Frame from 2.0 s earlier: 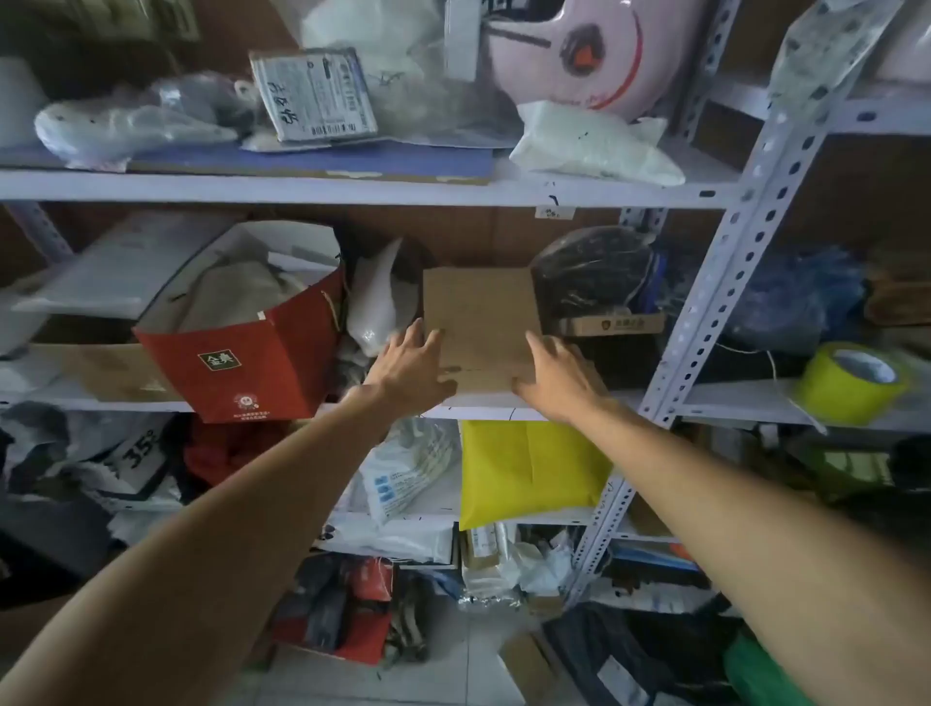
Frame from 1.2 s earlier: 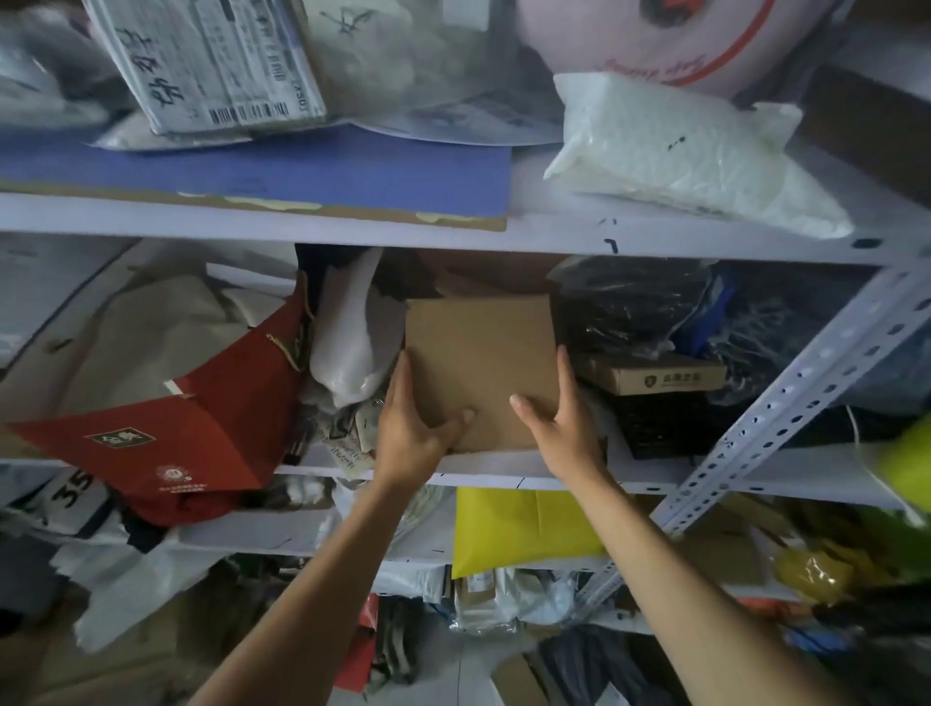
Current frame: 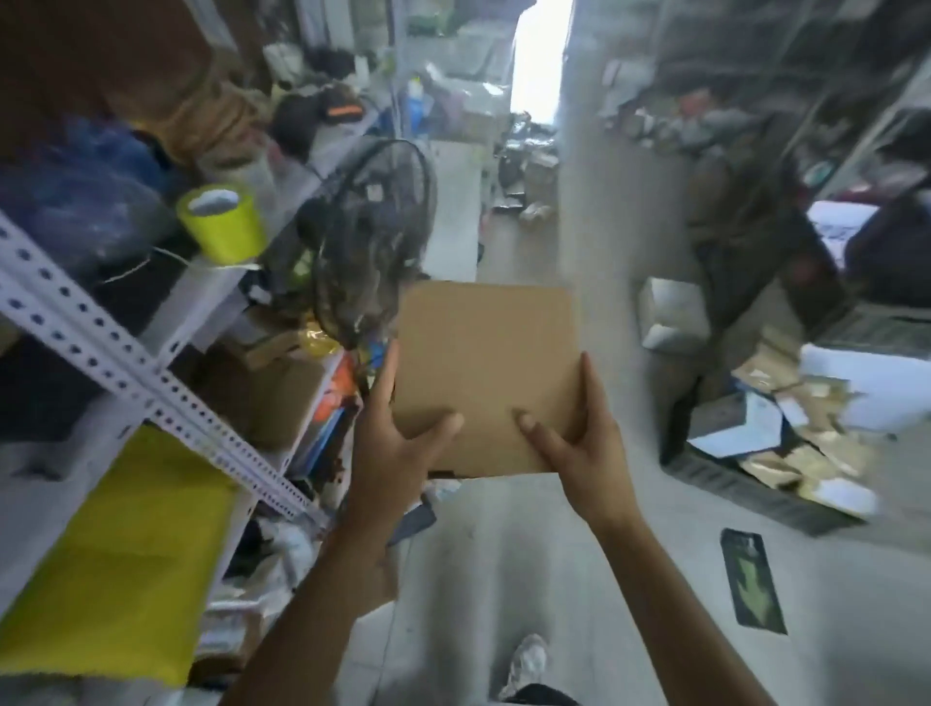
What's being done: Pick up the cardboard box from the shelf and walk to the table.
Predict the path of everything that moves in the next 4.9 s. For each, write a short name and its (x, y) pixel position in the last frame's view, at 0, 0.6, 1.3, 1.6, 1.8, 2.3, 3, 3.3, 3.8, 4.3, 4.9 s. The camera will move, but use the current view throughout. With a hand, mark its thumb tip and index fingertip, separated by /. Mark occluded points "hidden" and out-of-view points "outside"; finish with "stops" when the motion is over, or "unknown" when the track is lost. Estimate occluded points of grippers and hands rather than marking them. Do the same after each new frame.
closed flat cardboard box: (487, 378) (883, 336) outside outside outside outside outside outside outside outside outside
left hand: (460, 413)/(395, 338) (822, 350)/(801, 279) outside outside outside outside outside outside outside outside outside
right hand: (520, 412)/(583, 352) (897, 378)/outside outside outside outside outside outside outside outside outside outside

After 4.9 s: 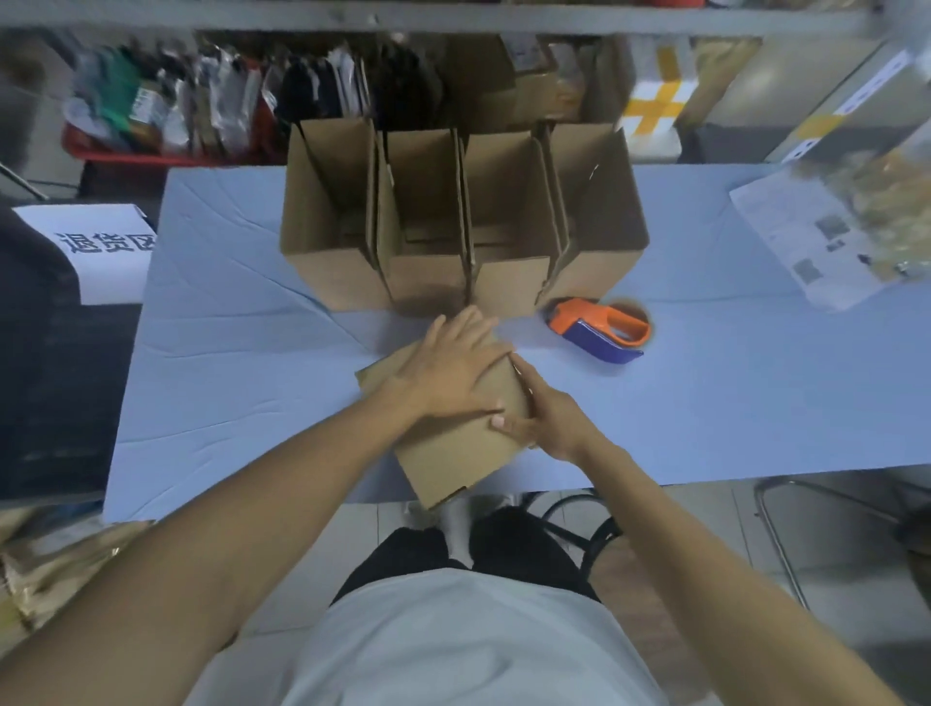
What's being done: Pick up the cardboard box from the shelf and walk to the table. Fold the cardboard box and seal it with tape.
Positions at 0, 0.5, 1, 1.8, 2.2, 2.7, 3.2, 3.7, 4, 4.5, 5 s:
closed flat cardboard box: (448, 416) (472, 439) (505, 446) (500, 429) (499, 424) (499, 426) (495, 430) (442, 414) (428, 394) stops
orange and blue tape dispenser: (599, 329) (599, 329) (599, 329) (599, 329) (599, 329) (599, 329) (599, 329) (599, 329) (599, 329) (596, 324) (592, 359)
open upright cardboard box: (595, 213) (595, 213) (595, 213) (595, 213) (595, 213) (595, 213) (595, 213) (595, 213) (595, 213) (595, 213) (595, 237)
left hand: (502, 400)/(505, 339) (466, 384)/(434, 362) (492, 397)/(485, 359) (496, 377)/(494, 352) (493, 367)/(494, 346) (487, 355)/(492, 343) (488, 347)/(491, 344) (520, 394)/(474, 339) (515, 405)/(475, 332) (500, 390)/(473, 338) (508, 349)/(491, 350)
right hand: (490, 415)/(518, 351) (511, 381)/(512, 401) (510, 390)/(518, 370) (510, 373)/(521, 356) (508, 365)/(532, 358) (507, 347)/(504, 355) (512, 358)/(503, 350) (514, 375)/(507, 368) (503, 394)/(503, 397) (607, 350)/(613, 326) (621, 368)/(604, 328)

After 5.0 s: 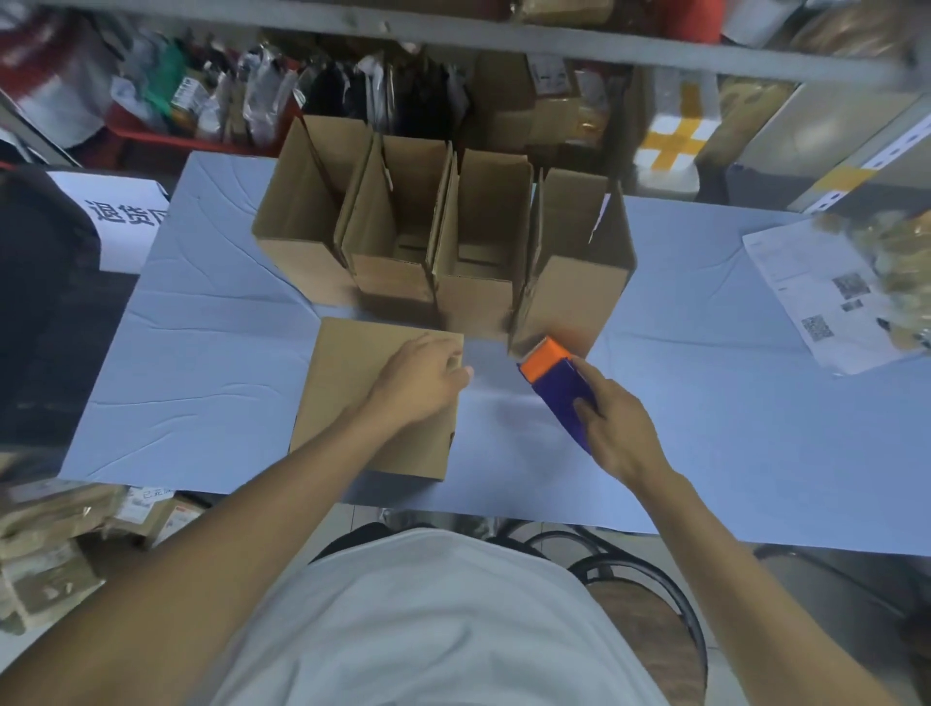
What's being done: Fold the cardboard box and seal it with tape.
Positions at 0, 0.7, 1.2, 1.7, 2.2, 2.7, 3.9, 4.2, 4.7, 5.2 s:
orange and blue tape dispenser: (561, 387) (579, 410) (556, 423) (492, 393) (489, 399) (503, 393) (492, 406) (529, 408) (536, 391) (563, 370)
left hand: (465, 364)/(451, 363) (540, 376)/(574, 356) (513, 368)/(538, 346) (442, 368)/(460, 373) (452, 389)/(471, 383) (446, 378)/(454, 383) (426, 392)/(435, 402) (386, 364)/(379, 378) (428, 350)/(412, 363) (463, 383)/(491, 355)
right hand: (583, 400)/(572, 356) (586, 444)/(560, 396) (579, 451)/(574, 403) (489, 437)/(492, 362) (488, 443)/(487, 366) (501, 433)/(501, 364) (490, 445)/(488, 378) (532, 446)/(526, 390) (540, 427)/(534, 374) (562, 418)/(557, 341)

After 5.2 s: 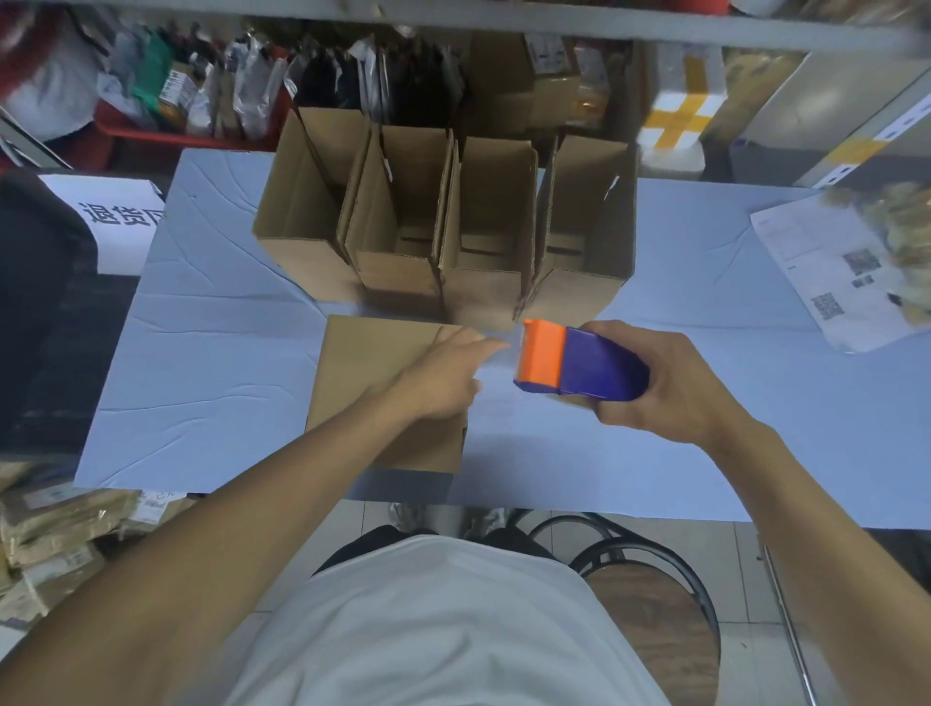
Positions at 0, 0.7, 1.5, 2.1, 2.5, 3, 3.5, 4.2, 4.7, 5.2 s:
orange and blue tape dispenser: (579, 364) (569, 360) (538, 368) (532, 366) (505, 396) (525, 379) (518, 372) (528, 377) (514, 369) (581, 368)
left hand: (474, 378)/(500, 348) (471, 416)/(480, 418) (433, 363)/(451, 354) (442, 370)/(464, 356) (455, 355)/(455, 335) (419, 361)/(416, 349) (410, 351)/(403, 332) (411, 358)/(461, 349) (466, 371)/(476, 343) (471, 381)/(463, 337)
right hand: (579, 412)/(572, 335) (567, 400)/(563, 312) (528, 406)/(529, 332) (520, 401)/(528, 331) (516, 436)/(501, 372) (530, 416)/(529, 364) (530, 408)/(522, 355) (537, 409)/(529, 362) (541, 389)/(528, 358) (569, 400)/(579, 357)

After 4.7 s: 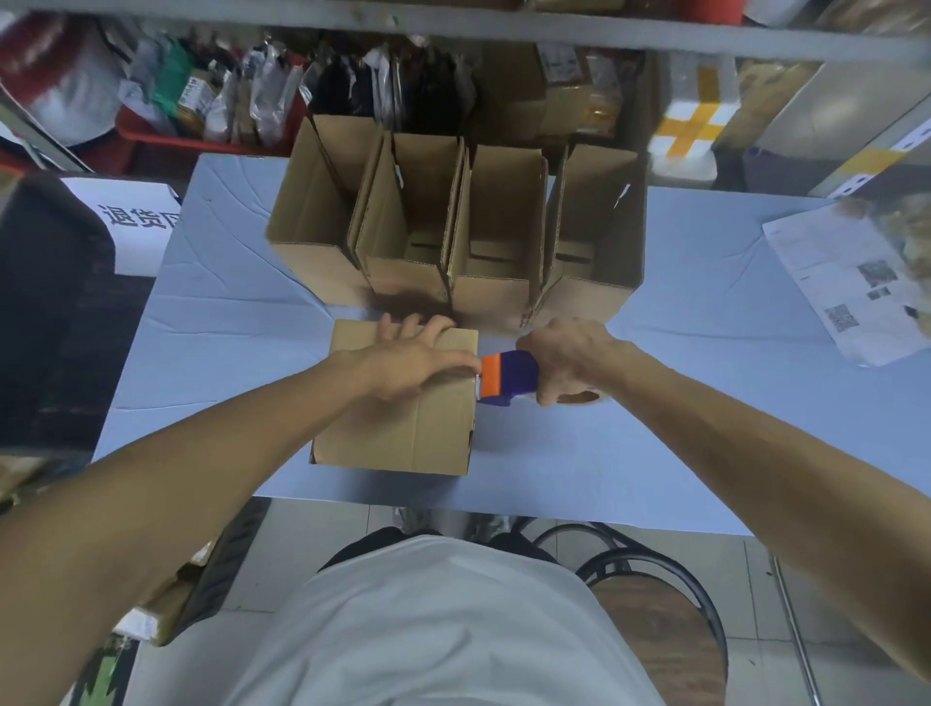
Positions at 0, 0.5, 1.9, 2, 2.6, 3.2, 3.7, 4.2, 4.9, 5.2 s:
orange and blue tape dispenser: (521, 376) (590, 379) (512, 417) (511, 417) (498, 426) (493, 422) (524, 427) (520, 425) (537, 429) (543, 434)
left hand: (473, 377)/(483, 349) (478, 387)/(471, 343) (466, 400)/(470, 407) (463, 391)/(469, 401) (452, 391)/(459, 394) (433, 395)/(438, 395) (402, 395)/(404, 402) (397, 382)/(378, 386) (472, 427)/(466, 408) (472, 425)/(476, 402)
right hand: (548, 397)/(535, 366) (576, 408)/(587, 365) (519, 464)/(509, 401) (522, 465)/(505, 400) (502, 468)/(495, 408) (493, 462)/(492, 406) (534, 462)/(534, 417) (536, 459)/(532, 417) (553, 465)/(545, 422) (545, 465)/(548, 428)

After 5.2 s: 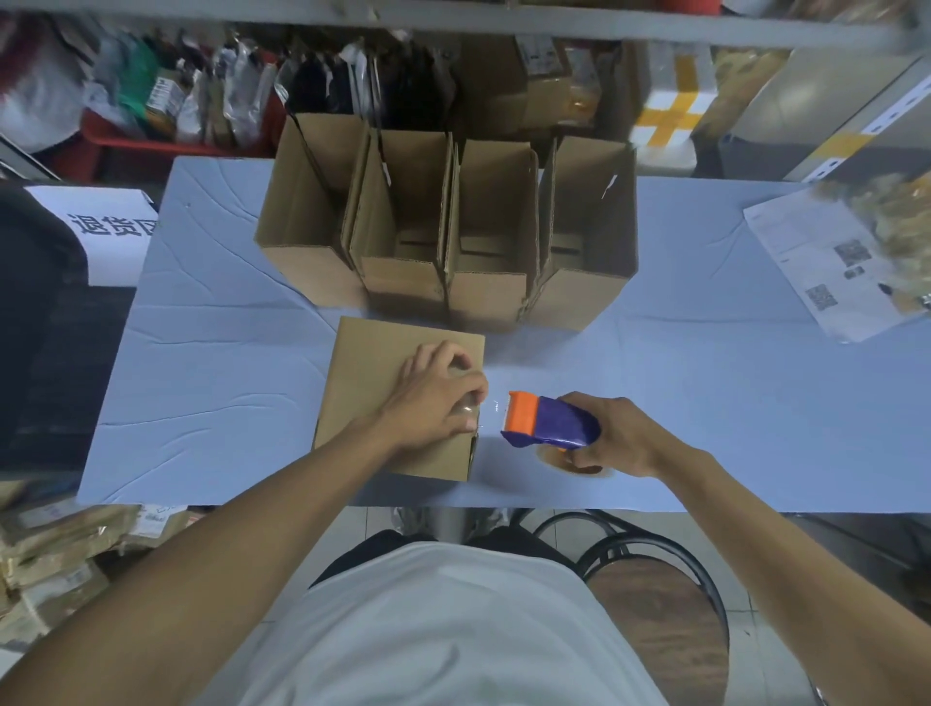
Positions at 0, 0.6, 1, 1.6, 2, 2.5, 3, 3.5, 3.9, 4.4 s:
closed flat cardboard box: (400, 397) (395, 398) (387, 397) (385, 394) (359, 388) (323, 396) (335, 452) (338, 464) (333, 465) (320, 460)
orange and blue tape dispenser: (551, 426) (554, 400) (543, 392) (538, 404) stops
left hand: (477, 422)/(480, 398) (473, 413)/(478, 410) (422, 380)/(433, 377) (409, 376)/(393, 366) (397, 394)/(407, 345) (391, 441)/(357, 365) (346, 387)/(354, 398) (350, 398)/(357, 395) (344, 392)/(345, 403) (362, 506)/(383, 377)
right hand: (553, 456)/(552, 420) (539, 406)/(567, 395) (545, 409)/(545, 380) (490, 391)/(448, 353) (443, 413)/(427, 357) (385, 441)/(383, 382) (365, 387)/(368, 398) (370, 395)/(362, 406) (368, 397)/(363, 404) (420, 357)/(420, 358)

